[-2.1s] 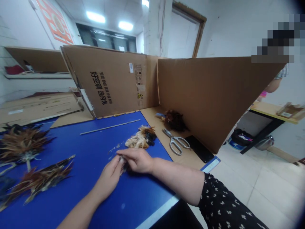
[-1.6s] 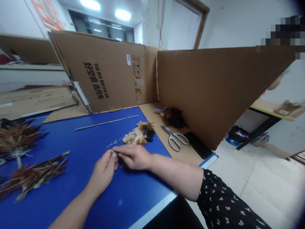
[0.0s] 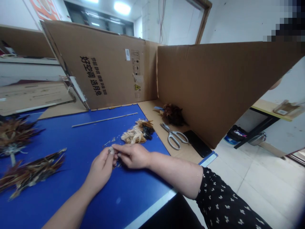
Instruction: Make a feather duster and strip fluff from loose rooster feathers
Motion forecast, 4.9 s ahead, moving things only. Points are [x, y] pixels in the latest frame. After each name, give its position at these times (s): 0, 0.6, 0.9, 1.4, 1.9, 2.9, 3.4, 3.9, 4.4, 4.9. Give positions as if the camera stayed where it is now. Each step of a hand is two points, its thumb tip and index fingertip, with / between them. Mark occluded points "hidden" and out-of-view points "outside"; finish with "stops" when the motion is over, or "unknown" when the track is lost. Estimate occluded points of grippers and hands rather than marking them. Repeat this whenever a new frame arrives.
bunch of brown rooster feathers: [113, 156] [113, 156] [112, 155] [111, 155] [114, 157] [108, 154] [112, 157] [118, 158] [116, 161] [101, 147]
left hand: [116, 151]/[116, 156] [116, 151]/[116, 157] [115, 150]/[115, 156] [114, 147]/[117, 151] [118, 147]/[118, 154] [109, 145]/[114, 149] [113, 148]/[119, 149] [111, 152]/[122, 146] [114, 154]/[121, 154] [94, 141]/[98, 142]
right hand: [120, 156]/[112, 147] [121, 157]/[112, 146] [121, 156]/[111, 146] [123, 151]/[112, 141] [123, 153]/[109, 146] [121, 151]/[116, 137] [113, 156]/[112, 155] [116, 153]/[122, 158] [116, 158]/[117, 162] [115, 153]/[119, 160]

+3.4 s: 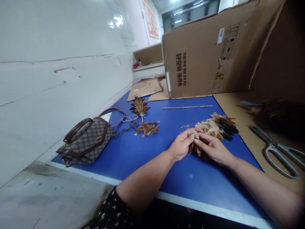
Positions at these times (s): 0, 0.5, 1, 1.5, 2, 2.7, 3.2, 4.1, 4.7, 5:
bunch of brown rooster feathers: [193, 142] [199, 145] [197, 147] [183, 129] [183, 131] [190, 137] [182, 128] [170, 126] [185, 134] [185, 138]
small tuft of loose brown feathers: hidden hidden hidden [197, 152] [197, 152] [197, 152] [197, 152] [197, 148] [198, 142] [197, 141]
left hand: [197, 134]/[199, 138] [197, 137]/[203, 136] [199, 140]/[202, 142] [180, 123]/[181, 125] [182, 124]/[184, 126] [192, 131]/[196, 132] [180, 123]/[182, 124] [171, 119]/[173, 124] [188, 128]/[188, 133] [193, 132]/[190, 133]
right hand: [195, 141]/[191, 140] [198, 140]/[200, 147] [197, 144]/[196, 148] [197, 140]/[198, 147] [199, 136]/[197, 136] [194, 140]/[198, 148] [199, 137]/[199, 141] [201, 149]/[196, 148] [199, 135]/[200, 136] [200, 136]/[199, 135]

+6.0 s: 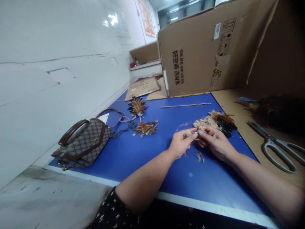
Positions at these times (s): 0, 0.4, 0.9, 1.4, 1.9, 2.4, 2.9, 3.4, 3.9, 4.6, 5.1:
bunch of brown rooster feathers: [186, 139] [188, 139] [184, 139] [184, 139] [184, 140] [187, 140] [184, 137] [182, 133] [186, 138] [190, 139] [188, 136]
left hand: [197, 135]/[196, 129] [196, 134]/[196, 128] [192, 130]/[196, 130] [193, 130]/[197, 131] [193, 130]/[195, 133] [197, 135]/[200, 134] [190, 129]/[192, 132] [185, 125]/[187, 128] [194, 131]/[196, 134] [196, 132]/[198, 132] [190, 129]/[194, 135]
right hand: [199, 132]/[201, 135] [198, 132]/[200, 135] [194, 136]/[198, 141] [194, 137]/[196, 143] [197, 133]/[195, 138] [198, 134]/[196, 142] [198, 135]/[197, 142] [201, 130]/[199, 127] [195, 137]/[193, 137] [193, 138]/[193, 142] [193, 142]/[190, 140]

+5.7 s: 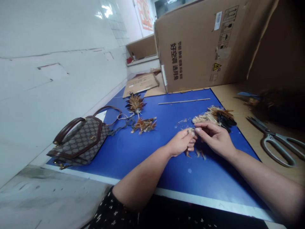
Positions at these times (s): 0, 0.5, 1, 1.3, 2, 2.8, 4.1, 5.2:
bunch of brown rooster feathers: [191, 137] [194, 140] [193, 140] [192, 137] [176, 129] [185, 132] [166, 123] [186, 131]
left hand: [198, 131]/[195, 137] [201, 135]/[196, 141] [199, 133]/[198, 139] [198, 131]/[195, 137] [174, 116]/[175, 121] [188, 123]/[189, 126] [165, 114]/[168, 119] [191, 126]/[189, 130]
right hand: [197, 130]/[195, 127] [199, 131]/[197, 130] [197, 131]/[195, 134] [200, 130]/[192, 126] [202, 145]/[196, 145] [197, 130]/[198, 131] [196, 130]/[193, 128] [193, 131]/[193, 135]

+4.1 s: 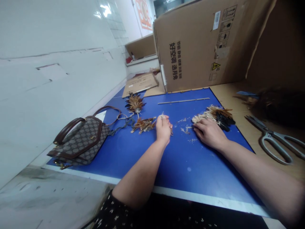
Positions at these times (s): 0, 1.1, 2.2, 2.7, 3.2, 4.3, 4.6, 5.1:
bunch of brown rooster feathers: [165, 123] [185, 131] [167, 122] [177, 125] [171, 122] [180, 127] [180, 126] hidden
left hand: [165, 114]/[167, 118] [190, 125]/[188, 129] [166, 114]/[169, 118] [178, 123]/[182, 124] [171, 120]/[174, 122] [181, 128]/[184, 130] [180, 127]/[183, 129] unknown
right hand: [195, 129]/[192, 128] [192, 130]/[193, 134] [190, 130]/[188, 131] [190, 126]/[190, 128] [184, 122]/[185, 124] [185, 126]/[186, 128] [187, 124]/[188, 126] [193, 133]/[191, 133]

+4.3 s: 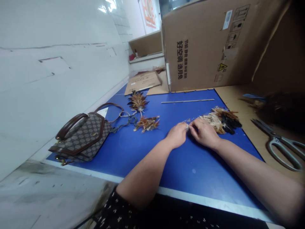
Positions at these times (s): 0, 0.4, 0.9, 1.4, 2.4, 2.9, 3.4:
bunch of brown rooster feathers: [185, 128] [185, 126] hidden hidden [190, 129] [173, 120] [171, 119]
right hand: [191, 127]/[191, 129] [193, 125]/[193, 126] [198, 135]/[196, 134] [197, 129]/[198, 131] [196, 128]/[191, 125] [205, 124]/[201, 122] [207, 121]/[203, 118]

